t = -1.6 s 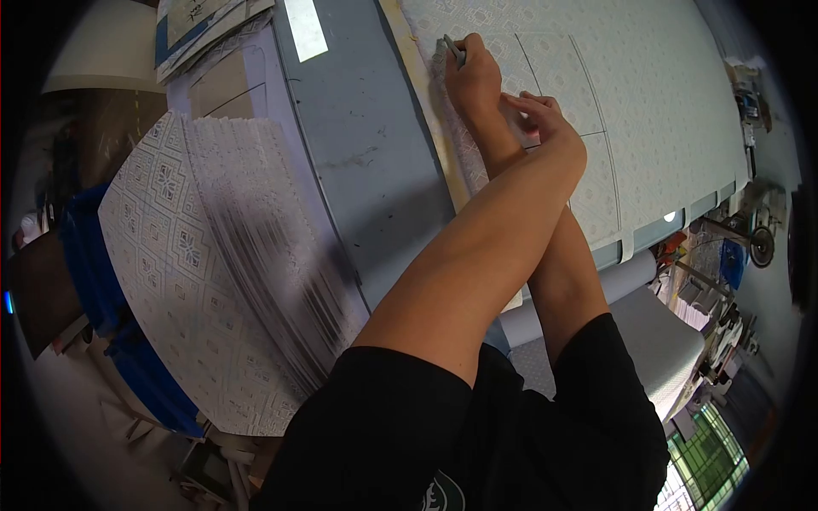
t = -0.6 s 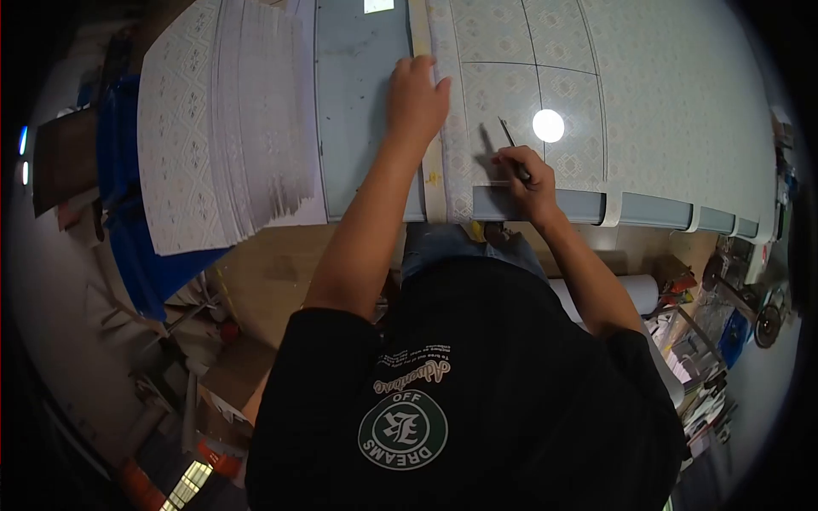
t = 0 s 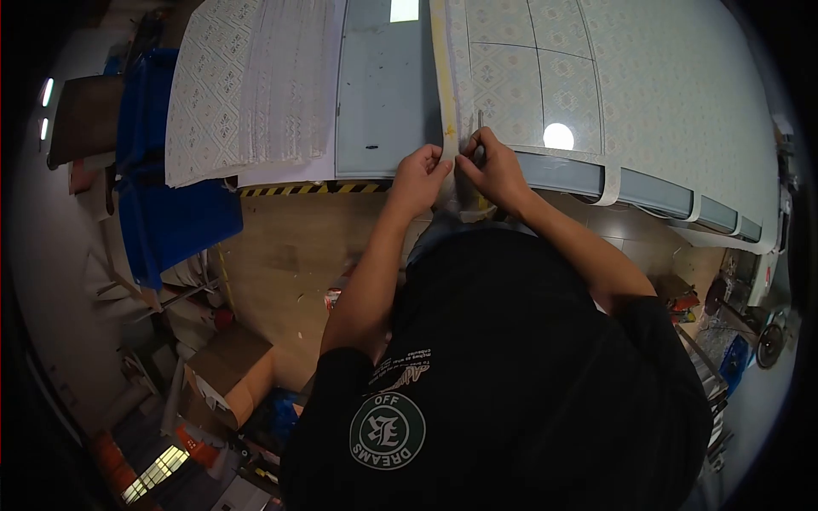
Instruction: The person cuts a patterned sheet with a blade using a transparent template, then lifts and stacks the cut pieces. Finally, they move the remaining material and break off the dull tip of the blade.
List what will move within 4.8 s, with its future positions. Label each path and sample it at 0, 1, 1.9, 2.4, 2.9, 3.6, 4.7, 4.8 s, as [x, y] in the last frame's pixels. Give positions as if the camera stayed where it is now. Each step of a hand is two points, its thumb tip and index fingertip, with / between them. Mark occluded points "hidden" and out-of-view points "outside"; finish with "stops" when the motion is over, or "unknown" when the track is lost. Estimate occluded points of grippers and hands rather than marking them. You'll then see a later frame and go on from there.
metal cutting knife: [479, 135] [481, 139] [480, 134] [552, 114] [604, 108] [697, 138] [714, 168] [717, 163]
transparent template with cross lines: [536, 50] [536, 50] [536, 50] [539, 51] [565, 46] [670, 78] [705, 111] [708, 107]
cut patterned rectangle: [534, 61] [534, 61] [534, 61] [534, 61] [534, 61] [534, 61] [531, 50] [539, 44]
left hand: [449, 162]/[448, 161] [448, 163]/[442, 153] [448, 163]/[442, 157] [462, 145]/[462, 127] [469, 135]/[466, 109] [497, 111]/[475, 87] [493, 52]/[475, 45] [503, 61]/[485, 43]
right hand: [460, 160]/[474, 150] [462, 158]/[473, 150] [466, 158]/[472, 148] [527, 140]/[539, 130] [584, 125]/[595, 117] [684, 134]/[691, 134] [702, 160]/[710, 162] [705, 152]/[713, 153]

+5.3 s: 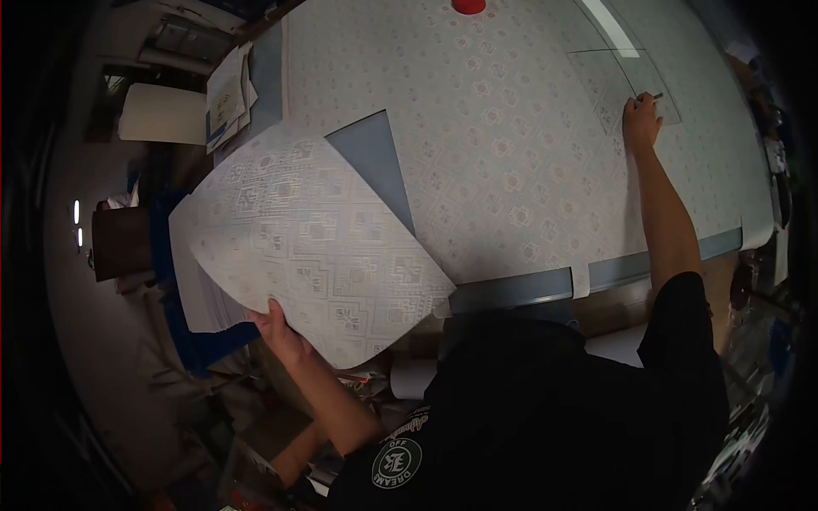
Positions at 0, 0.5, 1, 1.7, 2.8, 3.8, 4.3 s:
metal cutting knife: [648, 100] [641, 124] [602, 109] [537, 115] [637, 214] [740, 201] [738, 198]
transparent template with cross lines: [617, 52] [595, 76] [550, 68] [508, 66] [474, 86] stops
cut patterned rectangle: [307, 243] [488, 198] [481, 193] [378, 277] [523, 194] [536, 237] [585, 297]
cut patterned rectangle: [492, 179] [487, 186] [481, 193] [407, 242] [507, 194] [515, 234] [562, 289]
cut patterned rectangle: hidden [628, 171] [628, 171] [628, 171] hidden [665, 151] [660, 196]
left hand: [277, 294]/[257, 277] [458, 239]/[440, 227] [448, 230]/[426, 228] [329, 306]/[328, 284] [473, 235]/[462, 220] [494, 276]/[475, 251] [514, 341]/[469, 316]
right hand: [629, 101]/[638, 98] [626, 135]/[636, 116] [585, 127]/[596, 105] [518, 141]/[527, 129] [640, 244]/[640, 236] [712, 223]/[723, 222] [721, 215]/[726, 204]

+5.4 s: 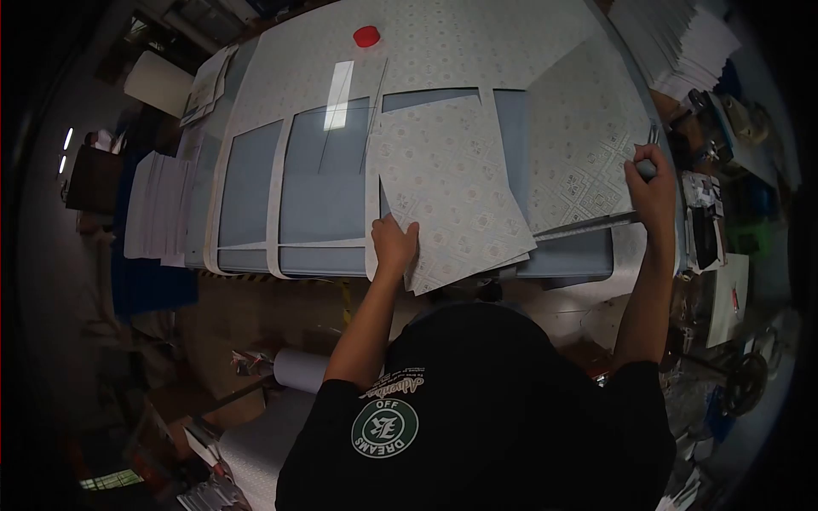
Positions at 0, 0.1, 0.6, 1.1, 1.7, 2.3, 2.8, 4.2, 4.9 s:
metal cutting knife: [649, 151] [661, 127] [585, 165] [572, 202] hidden hidden hidden hidden hidden
cut patterned rectangle: [450, 192] [449, 190] [428, 256] [450, 186] [418, 207] [414, 201] [425, 195] [120, 203] [146, 205]
cut patterned rectangle: [450, 192] [449, 190] [428, 256] [450, 186] [418, 207] [414, 201] [425, 195] [120, 203] [146, 205]
cut patterned rectangle: [455, 198] [453, 195] [449, 193] [445, 189] [416, 210] [406, 204] [415, 196] [115, 207] [143, 207]
cut patterned rectangle: [585, 141] [588, 129] [462, 177] [449, 183] [417, 209] [410, 203] [418, 196] [119, 204] [145, 206]
left hand: [415, 227]/[394, 219] [417, 226]/[396, 217] [378, 195]/[405, 196] [412, 205]/[394, 180] [367, 209]/[365, 187] [314, 223]/[304, 207] [325, 214]/[315, 200] [111, 247]/[107, 247] [130, 241]/[131, 242]
right hand: [627, 166]/[635, 164] [634, 147]/[642, 145] [560, 186]/[573, 184] [550, 215]/[558, 213] [512, 181]/[532, 136] [513, 173]/[518, 151] [514, 181]/[519, 161] [308, 211]/[310, 195] [310, 213]/[311, 203]

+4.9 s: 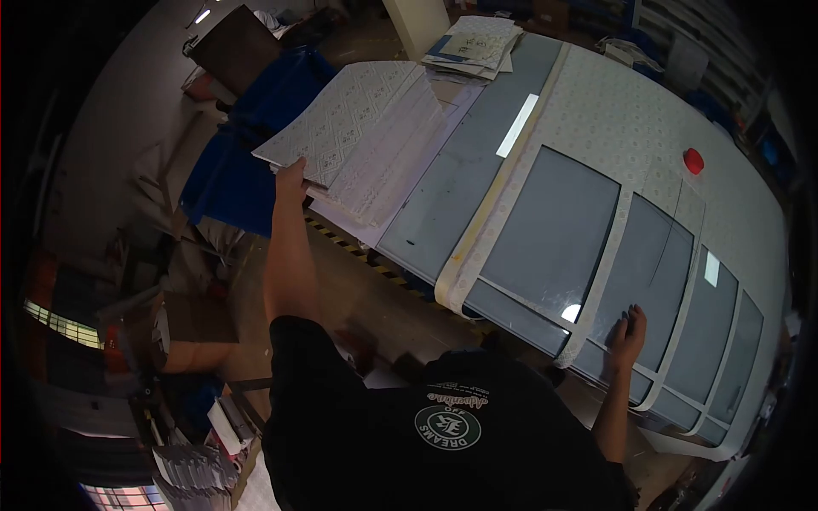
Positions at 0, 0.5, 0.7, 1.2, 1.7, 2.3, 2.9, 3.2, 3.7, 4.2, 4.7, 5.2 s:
metal cutting knife: hidden hidden hidden hidden [734, 399] [734, 399] [734, 399] [731, 398] [707, 429] [696, 485] [743, 411] [744, 415]
large patterned sheet: [677, 166] [677, 166] [677, 166] [677, 166] [677, 166] [677, 166] [677, 166] [677, 166] [677, 166] [677, 166] [677, 166] [674, 399]
left hand: [301, 155]/[296, 156] [303, 157]/[298, 159] [304, 156]/[300, 157] [307, 172]/[311, 177] [302, 176]/[309, 184] [468, 244]/[465, 254] [614, 314]/[606, 317] [641, 351]/[633, 351] [681, 414]/[676, 412] [697, 493]/[693, 492] [743, 417]/[734, 421] [728, 423]/[739, 412]
right hand: [626, 321]/[631, 311] [627, 321]/[629, 313] [627, 321]/[628, 315] [627, 321]/[627, 315] [626, 323]/[628, 317] [610, 363]/[613, 356] [722, 405]/[729, 408] [724, 403]/[728, 408] [697, 440]/[700, 439] [683, 500]/[690, 491] [663, 465]/[656, 461] [667, 444]/[658, 445]

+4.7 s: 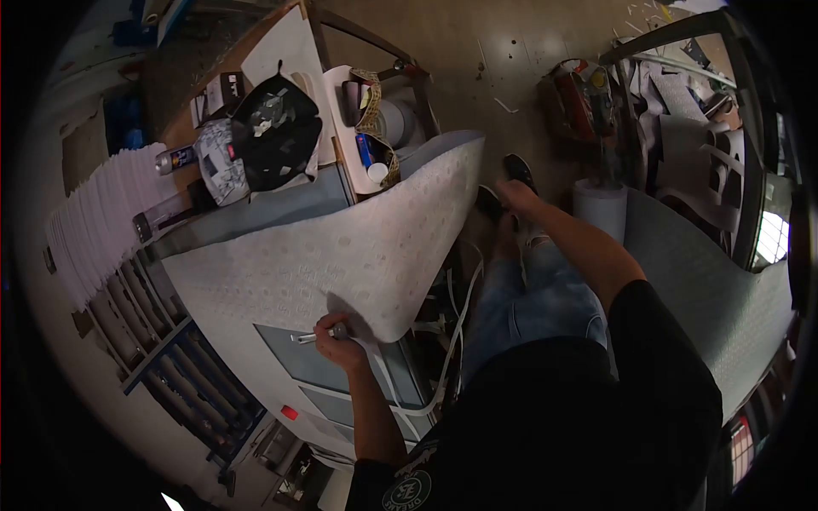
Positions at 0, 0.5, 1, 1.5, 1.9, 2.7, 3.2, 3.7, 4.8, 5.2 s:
metal cutting knife: [320, 335] [321, 342] [315, 360] hidden hidden [331, 335] [326, 332] [333, 327] [331, 335] [330, 334]
large patterned sheet: [256, 332] [414, 270] [415, 258] [406, 268] [412, 273] [271, 352] stops
left hand: [319, 326]/[341, 319] [354, 313]/[326, 325] [346, 330]/[307, 349] [354, 337]/[309, 347] [355, 329]/[310, 342] [328, 321]/[340, 321] [322, 322]/[344, 313] [327, 323]/[347, 315] [330, 340]/[336, 319] [326, 343]/[323, 326]
right hand: [493, 182]/[495, 192] [461, 139]/[471, 135] [427, 166]/[432, 164] [438, 178]/[426, 160] [357, 228]/[348, 223] [492, 204]/[488, 196] [385, 96]/[381, 90] [280, 168]/[283, 157] [266, 172]/[266, 166] [316, 323]/[319, 316]

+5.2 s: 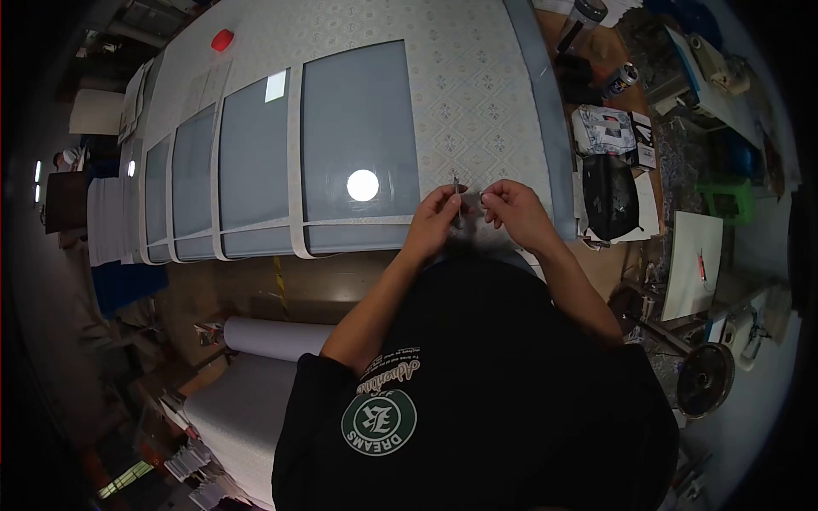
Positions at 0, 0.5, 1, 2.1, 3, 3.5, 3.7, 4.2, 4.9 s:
metal cutting knife: [456, 194] [459, 197] [467, 209] [470, 209] [469, 218] [464, 220] [461, 218] [456, 218] [461, 224]
left hand: [455, 194]/[465, 188] [464, 207]/[464, 195] [469, 223]/[474, 207] [461, 225]/[470, 184] [463, 217]/[476, 213] [463, 219]/[476, 215] [460, 216]/[474, 209] [454, 216]/[467, 209] [458, 213]/[472, 220]
right hand: [486, 197]/[485, 195] [472, 191]/[469, 195] [491, 200]/[489, 209] [477, 202]/[479, 211] [496, 194]/[502, 198] [513, 190]/[517, 187] [497, 190]/[503, 182] [490, 193]/[494, 188] [476, 195]/[474, 193]

